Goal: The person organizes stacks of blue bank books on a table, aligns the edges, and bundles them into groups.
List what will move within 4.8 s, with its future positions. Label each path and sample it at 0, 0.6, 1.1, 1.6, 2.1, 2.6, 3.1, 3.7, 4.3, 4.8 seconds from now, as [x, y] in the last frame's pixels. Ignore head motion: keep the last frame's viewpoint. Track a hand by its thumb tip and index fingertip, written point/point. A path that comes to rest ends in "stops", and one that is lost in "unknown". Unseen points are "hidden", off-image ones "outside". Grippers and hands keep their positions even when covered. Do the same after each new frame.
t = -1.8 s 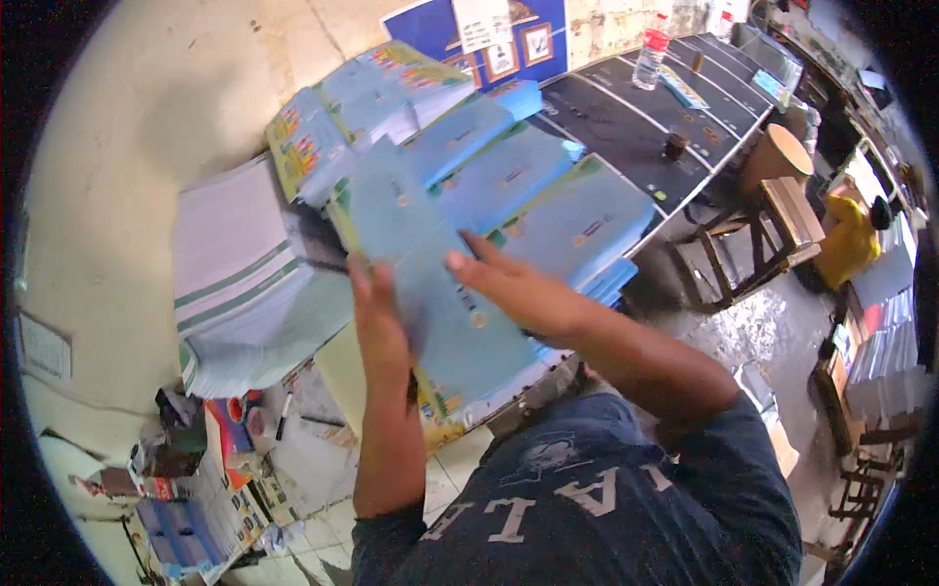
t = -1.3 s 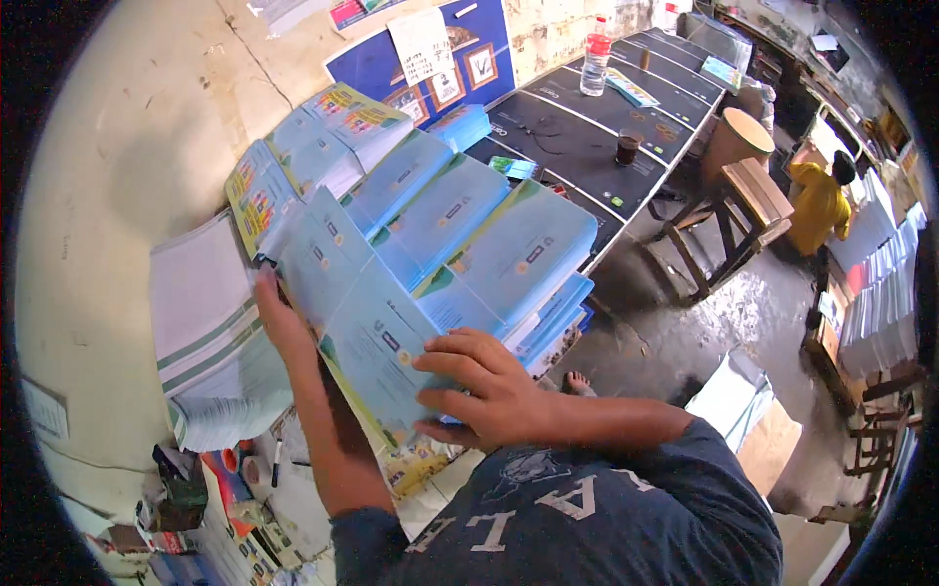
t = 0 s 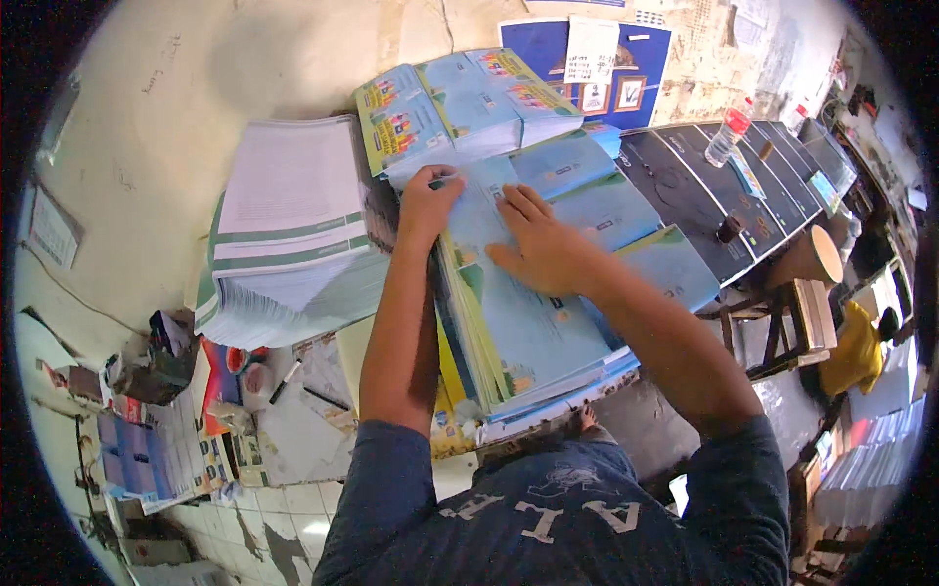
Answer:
stack of folded blue book covers: [511, 286] [504, 263] [737, 145] stops
left hand: [463, 181]/[450, 176] [421, 166]/[437, 166] [373, 221]/[370, 185] [687, 415]/[759, 351] [888, 311]/[898, 292] [866, 220]/[869, 211] [807, 170]/[803, 163] [761, 236]/[751, 226] stops
right hand: [492, 253]/[504, 200] [472, 164]/[483, 182] [630, 177]/[602, 177] [772, 320]/[755, 313] [813, 328]/[801, 328] [822, 274]/[812, 275] [818, 214]/[814, 220] [819, 213]/[823, 207] [799, 212]/[797, 199] [798, 216]/[794, 202]

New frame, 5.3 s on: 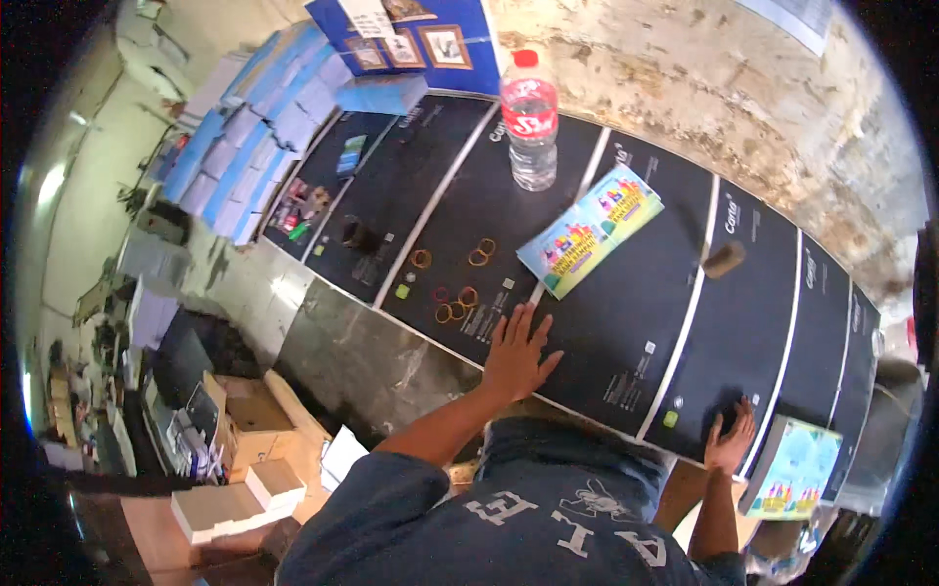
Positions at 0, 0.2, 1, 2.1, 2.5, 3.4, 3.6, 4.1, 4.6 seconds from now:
brown cardboard tube: [723, 259] [723, 259] [723, 259] [441, 209] [468, 210] stops
bunch of colorful bank book cover sheets: hidden hidden [798, 448] [794, 442] [811, 455] [663, 358] [663, 362] [624, 415] [625, 415]
left hand: [553, 352]/[542, 313] [534, 356]/[524, 317] [538, 347]/[530, 313] [462, 196]/[431, 178] [458, 228]/[414, 209] [579, 335]/[584, 311] [579, 342]/[582, 328] [562, 390]/[554, 388] [524, 406]/[549, 395]
right hand: [719, 412]/[734, 396] [714, 396]/[727, 386] [769, 431]/[781, 437] [778, 427]/[781, 435] [809, 459]/[814, 453] [719, 402]/[725, 383] [717, 409]/[712, 400] [684, 466]/[689, 438] [684, 459]/[688, 440]

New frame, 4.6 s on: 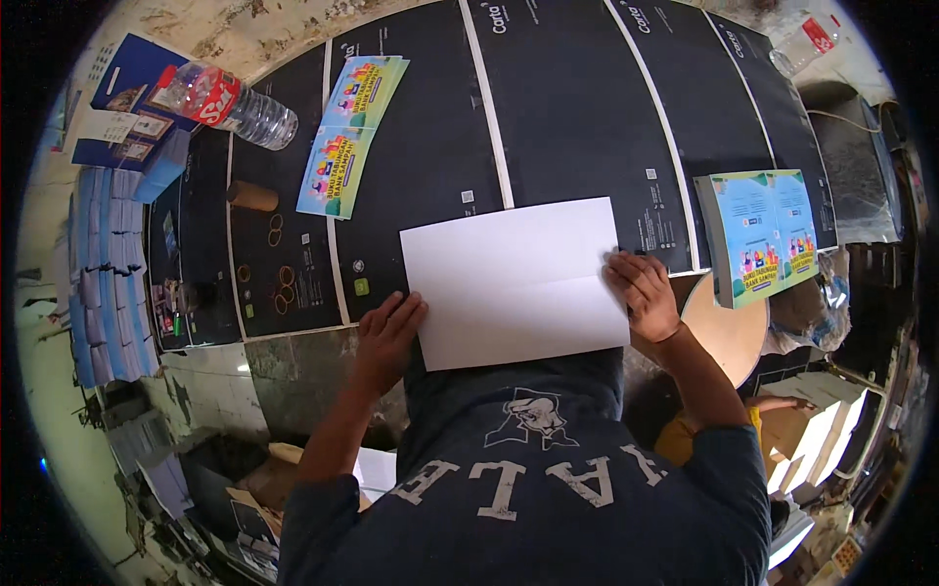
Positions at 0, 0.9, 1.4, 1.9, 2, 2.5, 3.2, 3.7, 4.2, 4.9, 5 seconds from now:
brown cardboard tube: [252, 196] [252, 196] [252, 196] [252, 196] [252, 196] [252, 196] [252, 196] [252, 196] [254, 189] [574, 265] [574, 261]
bunch of colorful bank book cover sheets: [514, 283] [509, 250] [515, 239] [520, 239] [519, 239] [526, 251] [512, 248] [511, 247] [549, 244] [506, 246] [507, 244]
left hand: [408, 332]/[421, 308] [414, 292]/[391, 295] [432, 261]/[466, 214] [457, 259]/[523, 257] [449, 260]/[525, 255] [443, 264]/[506, 256] [523, 253]/[510, 208] [526, 243]/[504, 202] [545, 256]/[526, 210] [521, 241]/[506, 203] [511, 241]/[508, 202]
right hand: [621, 293]/[610, 270] [594, 259]/[627, 267] [583, 249]/[619, 268] [578, 246]/[612, 270] [578, 246]/[611, 265] [522, 222]/[541, 185] [546, 222]/[567, 184] [548, 221]/[567, 181] [236, 200]/[251, 177] [581, 234]/[582, 236] [565, 248]/[577, 236]

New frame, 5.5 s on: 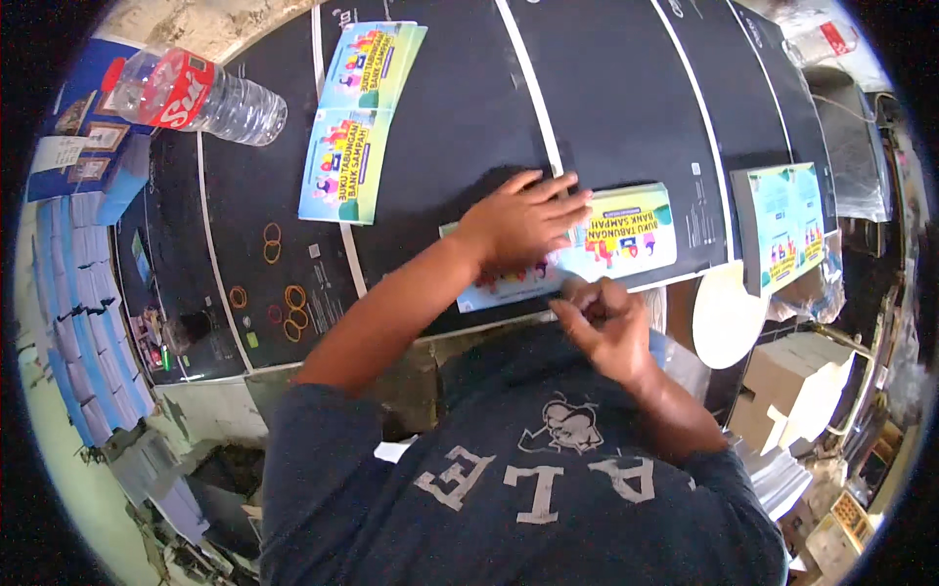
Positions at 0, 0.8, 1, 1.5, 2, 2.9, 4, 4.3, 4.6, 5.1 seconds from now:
brown cardboard tube: [580, 294] [493, 331] [491, 334] [483, 323] [572, 287] [661, 260] [584, 294] [601, 283] [619, 270] [569, 291]
left hand: [562, 248]/[582, 212] [562, 250]/[584, 211] [566, 242]/[589, 208] [553, 243]/[579, 212] [533, 264]/[557, 213] [498, 276]/[535, 216] [559, 240]/[551, 225] [533, 240]/[565, 208] [542, 245]/[570, 216] [553, 247]/[577, 221]
right hand: [554, 311]/[575, 319] [462, 368]/[482, 366] [459, 373]/[472, 369] [451, 373]/[476, 364] [542, 350]/[567, 342] [661, 336]/[663, 311] [569, 316]/[582, 318] [621, 318]/[616, 313] [628, 288]/[633, 278] [550, 309]/[563, 303]

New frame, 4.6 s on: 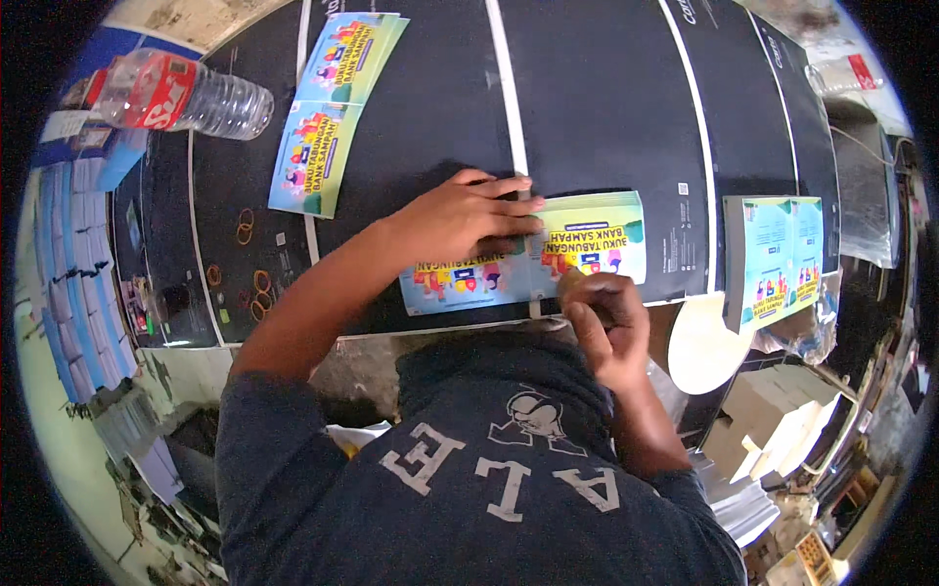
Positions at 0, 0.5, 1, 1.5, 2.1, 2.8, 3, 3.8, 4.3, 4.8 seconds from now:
brown cardboard tube: [575, 290] [480, 304] [420, 308] [366, 321] [369, 324] [433, 304] [441, 310] [694, 284] [573, 288] [555, 300]
left hand: [504, 252]/[537, 224] [516, 255]/[545, 230] [519, 263]/[549, 229] [515, 286]/[563, 224] [521, 289]/[567, 226] [525, 234]/[529, 202] [515, 242]/[507, 221] [498, 285]/[524, 237] [517, 254]/[527, 205] [503, 230]/[516, 204]
right hand: [578, 312]/[586, 302] [493, 323]/[507, 319] [438, 339]/[454, 326] [403, 356]/[437, 325] [400, 374]/[429, 376] [435, 323]/[457, 326] [418, 320]/[443, 320] [623, 273]/[626, 286] [531, 286]/[550, 297] [534, 281]/[551, 289]

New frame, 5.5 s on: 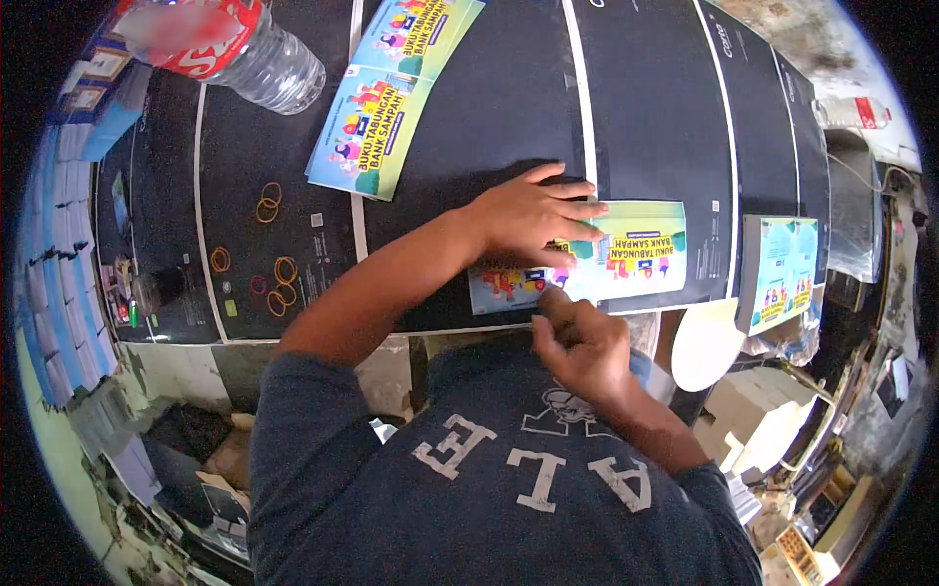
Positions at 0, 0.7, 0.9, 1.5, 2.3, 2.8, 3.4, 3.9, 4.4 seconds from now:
brown cardboard tube: [556, 309] [490, 314] [468, 321] [528, 311] [751, 230] stops
bunch of colorful bank book cover sheets: [587, 258] [584, 253] [586, 255] [586, 254] [578, 248] [572, 215] [587, 253] [593, 251] [569, 242]
left hand: [564, 267]/[595, 233] [564, 278]/[599, 237] [564, 276]/[600, 234] [551, 272]/[585, 232] [558, 225]/[550, 197] [519, 222]/[526, 210] [545, 280]/[550, 277] [562, 279]/[566, 263] [530, 270]/[534, 247]
right hand: [531, 323]/[552, 322] [472, 336]/[490, 329] [448, 334]/[468, 328] [474, 343]/[497, 341] [743, 181]/[739, 172] [768, 496]/[753, 459] [621, 267]/[597, 247] [628, 262]/[603, 246] [662, 256]/[656, 230]

